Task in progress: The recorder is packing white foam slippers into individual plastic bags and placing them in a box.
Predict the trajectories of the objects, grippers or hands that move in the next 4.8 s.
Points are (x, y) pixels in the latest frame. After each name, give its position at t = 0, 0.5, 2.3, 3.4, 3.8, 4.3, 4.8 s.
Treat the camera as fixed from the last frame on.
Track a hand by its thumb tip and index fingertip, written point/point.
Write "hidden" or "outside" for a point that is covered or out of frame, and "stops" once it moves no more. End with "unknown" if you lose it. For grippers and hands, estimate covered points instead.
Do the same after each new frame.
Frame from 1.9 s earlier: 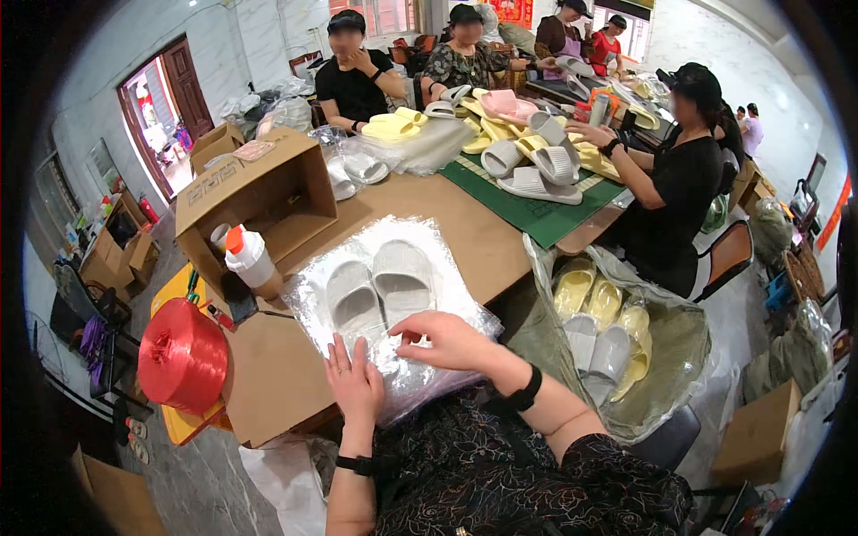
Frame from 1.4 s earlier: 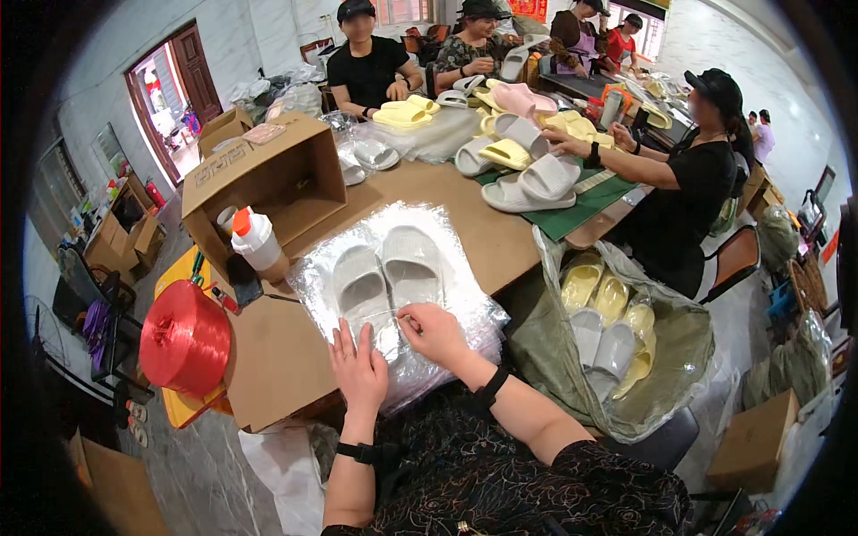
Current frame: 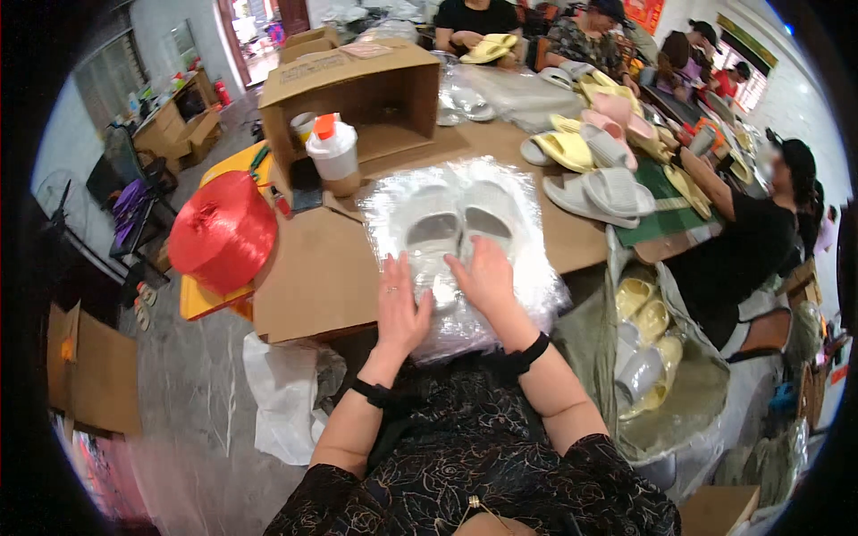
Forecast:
bagged pair of grey-white slippers: (460, 230) (467, 234) (651, 341) hidden hidden (634, 358) (634, 358)
pair of grey-white foam slippers: (617, 192) (617, 192) (617, 192) (623, 149) (575, 146) (457, 262) (451, 263)
left hand: (427, 293)/(403, 256) (450, 294)/(425, 262) (447, 311)/(410, 265) (453, 309)/(411, 269) (454, 310)/(412, 269) (448, 313)/(433, 275) (442, 316)/(428, 279)
right hand: (451, 258)/(473, 242) (466, 234)/(484, 232) (633, 315)/(633, 318) (623, 165)/(626, 163) (577, 161)/(586, 155) (446, 270)/(453, 241) (451, 268)/(463, 256)

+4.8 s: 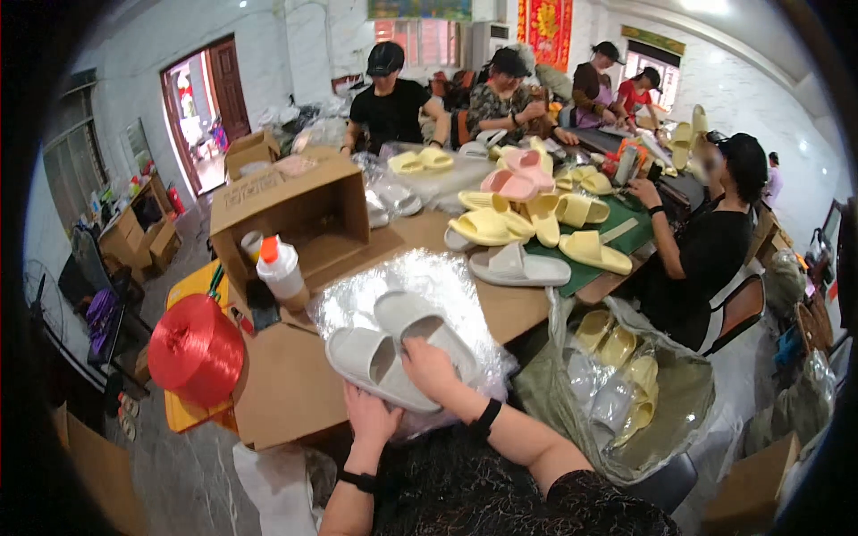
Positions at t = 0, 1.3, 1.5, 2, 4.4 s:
right hand: (400, 357)/(409, 344) (399, 356)/(412, 345) (400, 355)/(412, 345) (398, 356)/(411, 345) outside

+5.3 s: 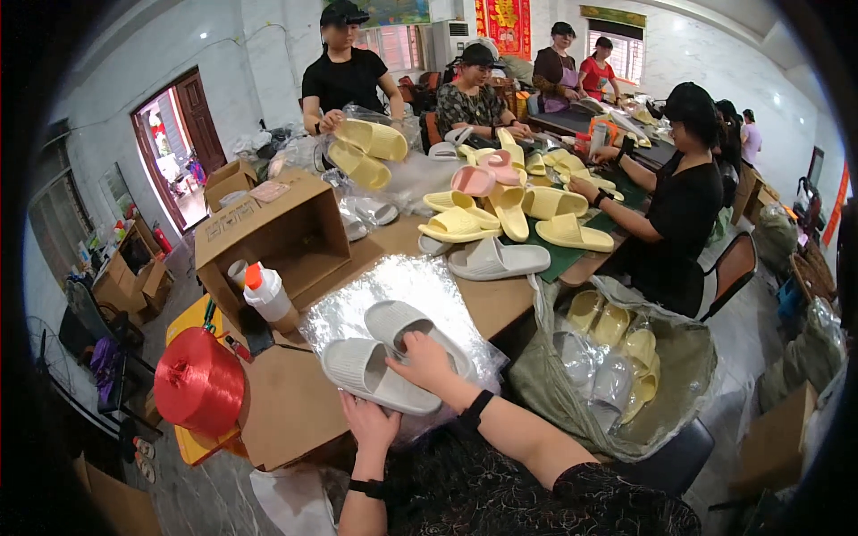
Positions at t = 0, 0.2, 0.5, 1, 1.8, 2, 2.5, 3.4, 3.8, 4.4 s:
pair of grey-white foam slippers: (397, 359) (396, 357) (398, 358) (397, 358) (397, 357) (397, 359) (397, 358) (471, 348) (505, 365) (495, 370)
left hand: (399, 406)/(370, 378) (398, 403)/(371, 380) (400, 404)/(372, 379) (398, 406)/(370, 381) (394, 405)/(369, 381) (395, 405)/(369, 380) (398, 408)/(370, 381) (415, 412)/(383, 371) (425, 408)/(409, 370) (434, 414)/(418, 366)
right hand: (388, 361)/(407, 344) (388, 358)/(407, 342) (390, 359)/(409, 345) (389, 359)/(407, 346) (389, 357)/(408, 344) (389, 358)/(408, 344) (383, 360)/(401, 345) (476, 341)/(488, 352) (516, 361)/(516, 366) (508, 366)/(510, 362)

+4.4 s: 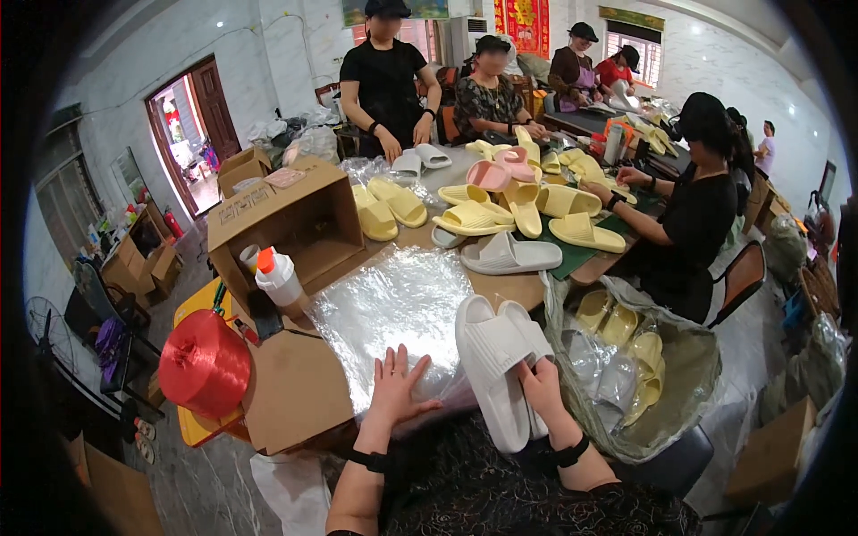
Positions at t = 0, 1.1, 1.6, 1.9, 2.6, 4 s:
pair of grey-white foam slippers: (503, 364) (435, 414) (476, 402) (430, 361) (404, 325) (404, 325)
clear plastic bag: (395, 322) (405, 323) (400, 338) (399, 340) (404, 345) (408, 344)
left hand: (439, 406)/(425, 358) (417, 352)/(429, 357) (425, 363)/(432, 345) (438, 376)/(449, 353) (386, 400)/(388, 360) (359, 403)/(358, 411)
right hand: (516, 361)/(517, 358) (463, 410)/(467, 402) (474, 398)/(493, 400) (433, 361)/(446, 361) (438, 379)/(438, 351) (492, 337)/(490, 341)

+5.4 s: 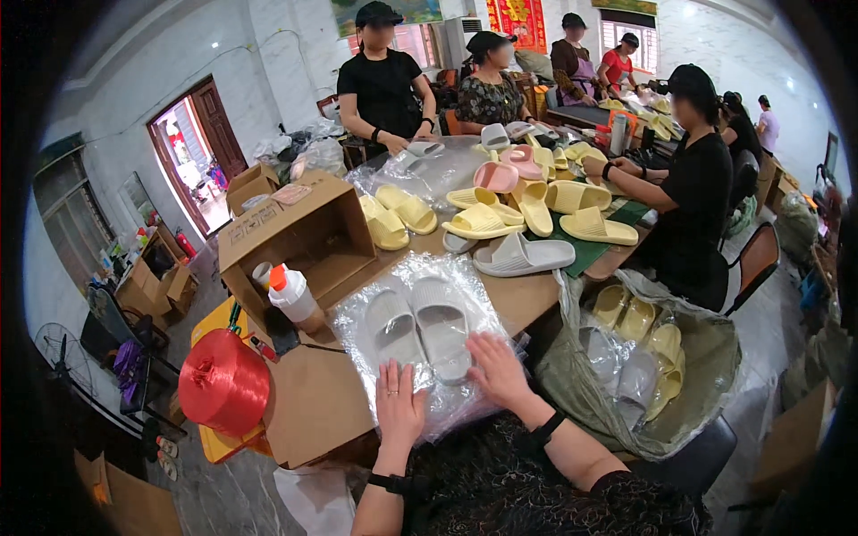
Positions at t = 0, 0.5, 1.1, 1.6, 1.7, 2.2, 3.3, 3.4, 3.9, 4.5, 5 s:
right hand: (467, 371)/(467, 344) (420, 410)/(412, 379) (482, 361)/(489, 334) (432, 389)/(429, 364) (437, 384)/(436, 358) (438, 384)/(435, 359) (438, 385)/(436, 358) (438, 385)/(436, 358) (416, 407)/(413, 375) (474, 360)/(482, 332) (430, 395)/(424, 366)

